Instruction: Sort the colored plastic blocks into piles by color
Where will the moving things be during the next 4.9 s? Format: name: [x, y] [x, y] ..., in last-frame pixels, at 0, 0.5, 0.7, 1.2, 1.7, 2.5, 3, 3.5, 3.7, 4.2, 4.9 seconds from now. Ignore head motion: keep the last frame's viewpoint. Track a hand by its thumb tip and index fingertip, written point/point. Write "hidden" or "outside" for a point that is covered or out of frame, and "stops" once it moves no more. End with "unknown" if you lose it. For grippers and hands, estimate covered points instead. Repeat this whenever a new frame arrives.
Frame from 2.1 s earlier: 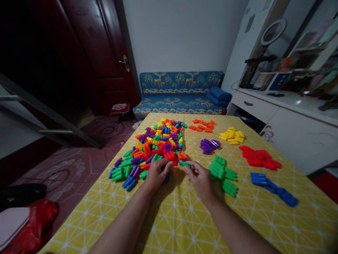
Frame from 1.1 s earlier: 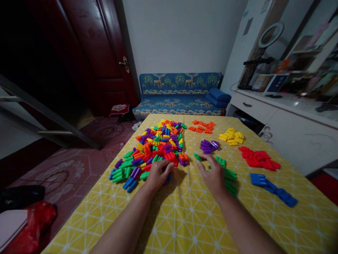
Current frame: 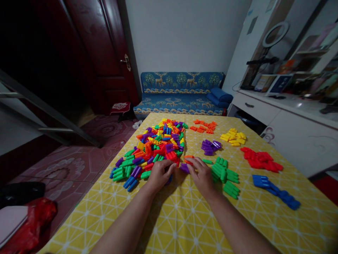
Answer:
orange block: [189, 157] [194, 139] hidden hidden hidden hidden hidden hidden hidden hidden hidden
purple block: [185, 168] [185, 168] [185, 168] [185, 168] [187, 167] [205, 158] [230, 152] [212, 149] [207, 145] hidden hidden
purple block: [170, 148] [170, 148] [170, 148] [170, 148] [170, 147] [190, 169] [193, 157] [194, 157] [195, 157] [192, 156] [218, 146]
left hand: [176, 164]/[176, 171] [175, 164]/[176, 171] [175, 164]/[176, 171] [172, 162]/[175, 162] [168, 153]/[170, 143] [191, 168]/[191, 172] [193, 156]/[193, 158] [194, 156]/[194, 159] [194, 157]/[194, 159] [190, 155]/[193, 159] [196, 162]/[199, 162]
right hand: [190, 164]/[184, 159] [195, 141]/[196, 134] [200, 128]/[204, 122] [182, 169]/[182, 155] [183, 171]/[183, 159] [198, 157]/[199, 155] [228, 153]/[228, 150] [207, 154]/[215, 143] [205, 150]/[212, 141] [193, 155]/[190, 148] [219, 145]/[221, 140]

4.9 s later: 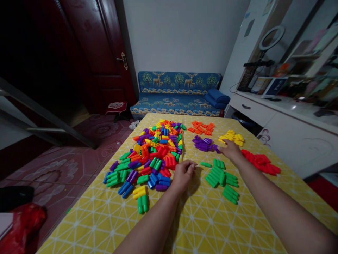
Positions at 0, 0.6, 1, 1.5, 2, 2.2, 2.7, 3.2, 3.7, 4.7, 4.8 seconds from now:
red block: [170, 162] hidden hidden hidden hidden hidden hidden [189, 164] [211, 156] [248, 152] [248, 152]
red block: hidden hidden hidden hidden hidden hidden hidden [182, 171] [184, 173] [191, 165] [195, 167]
left hand: [195, 165]/[198, 166] [179, 167]/[179, 162] [173, 163]/[174, 160] [176, 161]/[174, 160] [176, 166]/[174, 161] [175, 163]/[174, 163] [175, 163]/[173, 161] [188, 161]/[184, 158] [180, 156]/[186, 160] [192, 165]/[190, 160] [192, 164]/[193, 165]
right hand: [217, 147]/[219, 142] [188, 169]/[185, 163] [187, 169]/[184, 165] [187, 169]/[184, 166] [187, 169]/[183, 166] [187, 170]/[183, 168] [186, 170]/[183, 169] [191, 165]/[189, 159] [206, 157]/[211, 151] [209, 162]/[209, 153] [196, 169]/[194, 159]

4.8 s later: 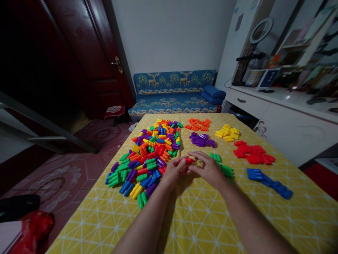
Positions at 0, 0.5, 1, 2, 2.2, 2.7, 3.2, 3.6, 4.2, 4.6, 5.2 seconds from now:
red block: [189, 161] [231, 151] [234, 152] [240, 153] [240, 153] [240, 153] [240, 153] hidden hidden hidden hidden
red block: [159, 150] [159, 150] [159, 150] hidden hidden [169, 149] [201, 153] [230, 152] [230, 147] stops
green block: [151, 164] [151, 164] [151, 164] [151, 164] [151, 164] [151, 164] [151, 164] [151, 164] [153, 166] [155, 168] [182, 159]
left hand: [187, 159]/[190, 160] [187, 158]/[190, 159] [186, 160]/[188, 158] [163, 159]/[166, 150] [163, 160]/[168, 151] [171, 152]/[172, 147] [187, 157]/[186, 157] [181, 157]/[181, 156] [164, 160]/[162, 153] [152, 173]/[156, 161] [185, 159]/[186, 156]
right hand: [192, 163]/[189, 154] [231, 153]/[233, 150] [224, 150]/[227, 145] [202, 155]/[199, 153] [202, 156]/[199, 153] [194, 158]/[191, 154] [198, 155]/[201, 149] [227, 155]/[231, 150] [212, 153]/[213, 152] [207, 155]/[208, 155] [183, 165]/[181, 154]

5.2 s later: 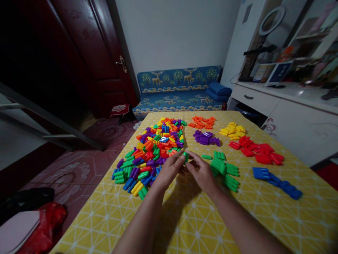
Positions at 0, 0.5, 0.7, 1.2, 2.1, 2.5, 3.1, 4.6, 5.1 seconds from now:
green block: [185, 157] [191, 159] [201, 157] [202, 158] [205, 161] stops
red block: hidden hidden hidden [173, 150] [241, 152] [244, 154] [249, 157] stops
purple block: hidden hidden hidden hidden hidden [163, 157] [170, 158] [200, 145] [200, 145]
left hand: [189, 156]/[190, 154] [179, 158]/[181, 151] [162, 159]/[167, 149] [172, 153]/[173, 148] [177, 155]/[178, 154] [170, 157]/[168, 153] [171, 161]/[171, 153] [178, 159]/[180, 158] [159, 157]/[159, 146]
right hand: [186, 162]/[185, 151] [190, 162]/[189, 151] [200, 161]/[199, 153] [192, 160]/[189, 152] [240, 151]/[241, 147] [232, 152]/[232, 150] [206, 153]/[203, 150] [194, 155]/[193, 157] [180, 169]/[176, 170]

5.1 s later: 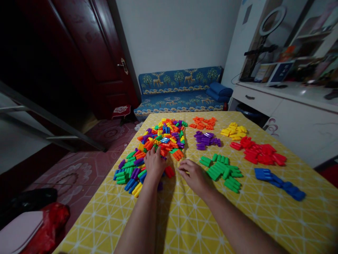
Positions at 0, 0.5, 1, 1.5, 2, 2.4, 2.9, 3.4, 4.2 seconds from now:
green block: hidden hidden hidden [176, 150] [205, 153] [217, 157] hidden hidden hidden
green block: hidden hidden hidden [169, 146] [175, 150] [190, 161] [204, 156] hidden hidden
left hand: [160, 158]/[160, 147] [161, 154]/[161, 152] [165, 157]/[162, 149] [170, 148]/[170, 147] [177, 151]/[177, 152] [190, 160]/[192, 163] [185, 158]/[188, 156] [181, 162]/[179, 154] [176, 163]/[181, 157]
right hand: [181, 170]/[177, 171] [181, 171]/[177, 172] [181, 172]/[177, 171] [183, 165]/[183, 154] [203, 153]/[202, 149] [215, 154]/[214, 155] [204, 156]/[200, 150] [205, 156]/[202, 154] [199, 158]/[194, 156]

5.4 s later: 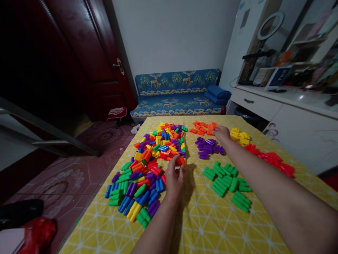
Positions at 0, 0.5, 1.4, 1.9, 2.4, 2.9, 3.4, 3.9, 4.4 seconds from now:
heap of mixed colored blocks: [149, 167] [149, 167] [149, 167] [152, 166] [158, 154] stops
green block: hidden hidden hidden hidden hidden [174, 177] [174, 177] [201, 172] [225, 177]
green block: hidden hidden hidden hidden hidden hidden [155, 177] [159, 168] [188, 182]
left hand: [183, 165]/[180, 156] [184, 166]/[178, 155] [180, 166]/[181, 158] [118, 175]/[110, 171] [145, 171]/[143, 165] [157, 161]/[162, 158] [162, 185]/[158, 166] [164, 174]/[161, 163] [193, 191]/[191, 174]

